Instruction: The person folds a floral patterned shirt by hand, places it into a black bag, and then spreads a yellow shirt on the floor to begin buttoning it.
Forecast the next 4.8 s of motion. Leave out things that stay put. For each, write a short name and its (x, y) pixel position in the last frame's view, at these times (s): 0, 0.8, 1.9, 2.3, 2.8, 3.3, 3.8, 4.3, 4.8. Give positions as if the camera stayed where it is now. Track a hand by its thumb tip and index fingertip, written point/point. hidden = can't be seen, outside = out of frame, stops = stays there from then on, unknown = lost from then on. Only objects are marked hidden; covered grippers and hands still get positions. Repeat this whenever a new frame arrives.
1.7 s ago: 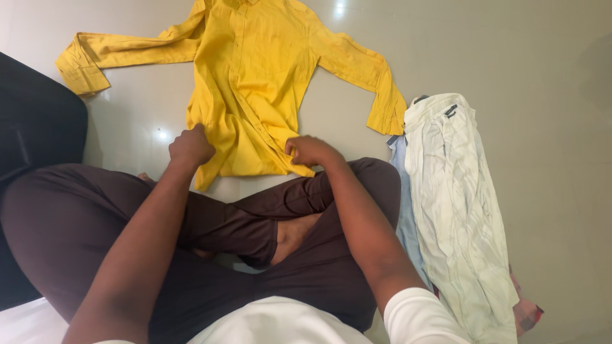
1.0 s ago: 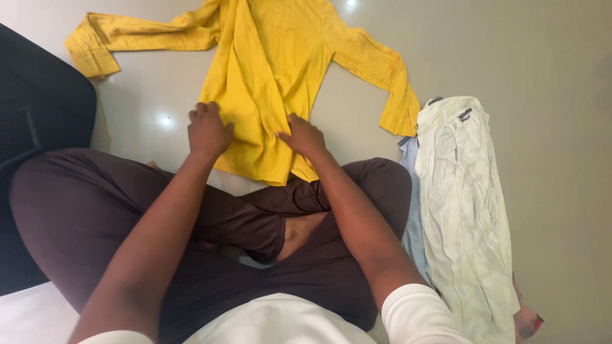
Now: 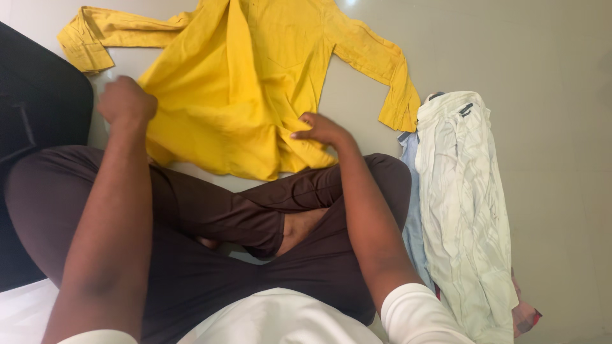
yellow long-sleeved shirt: (256, 76) (261, 80) (260, 78) (262, 71) (271, 49) (280, 28) (274, 29) (264, 51) (258, 54)
left hand: (150, 99)/(134, 90) (155, 127)/(140, 121) (209, 108)/(210, 102) (191, 36)/(191, 17) unknown
right hand: (295, 137)/(302, 119) (336, 125)/(340, 116) (298, 128)/(295, 130) (322, 57)/(328, 46) unknown

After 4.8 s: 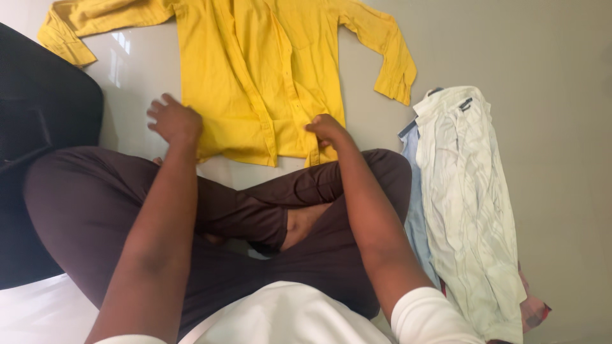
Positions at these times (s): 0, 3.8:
yellow long-sleeved shirt: (262, 67) (265, 43)
left hand: (190, 103)/(171, 94) (227, 24)/(213, 1)
right hand: (304, 124)/(312, 124) (283, 93)/(294, 79)

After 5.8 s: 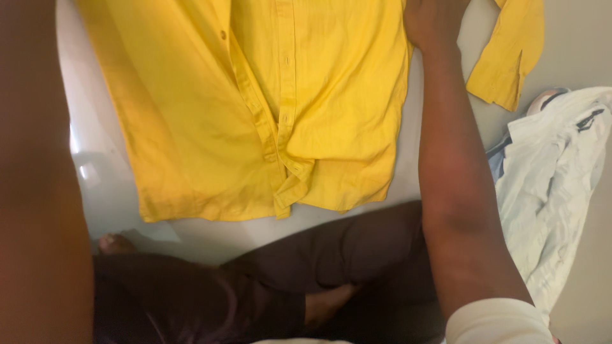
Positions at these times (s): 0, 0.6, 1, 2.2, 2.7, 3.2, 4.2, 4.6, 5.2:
yellow long-sleeved shirt: hidden (278, 34) (261, 40) (265, 88) (266, 92) (259, 81) (264, 82) (262, 79) (266, 71)

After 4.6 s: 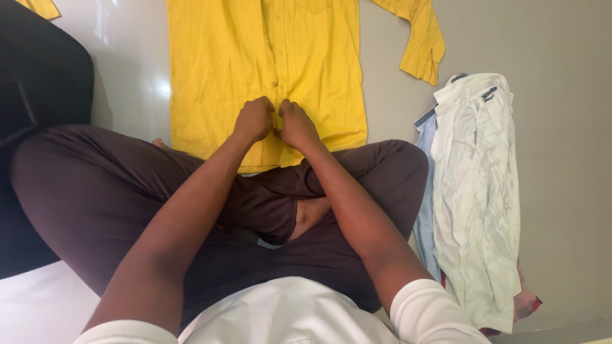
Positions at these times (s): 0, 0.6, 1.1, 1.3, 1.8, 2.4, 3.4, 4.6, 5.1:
left hand: (268, 115)/(270, 111) (277, 128)/(275, 127) (275, 121)/(271, 118) (278, 120)/(275, 119) stops
right hand: (278, 129)/(283, 111) (292, 123)/(293, 115) (291, 119)/(293, 115) (289, 122)/(284, 120) (279, 117)/(278, 119) stops

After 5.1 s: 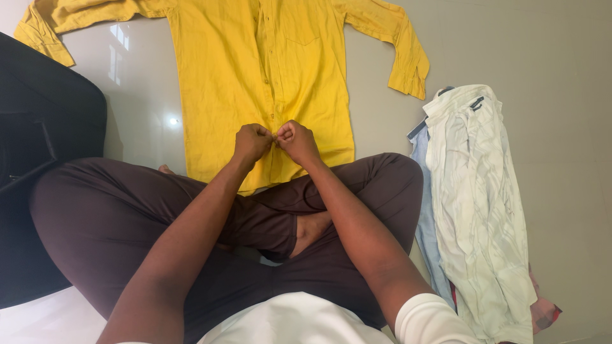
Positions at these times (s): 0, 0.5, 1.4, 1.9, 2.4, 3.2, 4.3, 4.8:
left hand: (273, 136)/(269, 139) (271, 137)/(268, 135) (270, 158)/(260, 150) (262, 110)/(260, 105) (265, 110)/(265, 109) (272, 103)/(271, 103) stops
right hand: (277, 140)/(280, 135) (277, 142)/(277, 137) (282, 174)/(290, 160) (272, 109)/(276, 98) (281, 109)/(285, 105) (277, 102)/(277, 101) (278, 102)/(284, 97) (279, 102)/(285, 99)

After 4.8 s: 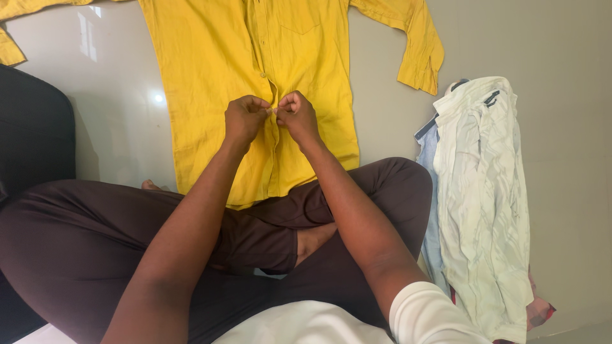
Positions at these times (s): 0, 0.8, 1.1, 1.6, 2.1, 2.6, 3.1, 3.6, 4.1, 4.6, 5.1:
yellow long-sleeved shirt: (256, 69) (256, 70) (256, 70) (256, 69) (257, 73) (258, 76) (258, 96) stops
left hand: (267, 111)/(266, 108) (266, 112)/(264, 110) (267, 112)/(266, 112) (266, 109)/(263, 112) (266, 113)/(261, 112) (267, 125)/(247, 100) (260, 131)/(247, 109) (261, 108)/(258, 107) (260, 107)/(257, 107) (264, 103)/(261, 103) (263, 102)/(258, 100)
right hand: (275, 109)/(281, 105) (277, 110)/(281, 107) (274, 112)/(280, 108) (272, 112)/(278, 111) (272, 116)/(272, 111) (281, 121)/(299, 90) (288, 125)/(299, 106) (267, 109)/(271, 100) (282, 102)/(277, 99) (274, 98)/(269, 99) (272, 100)/(272, 94)

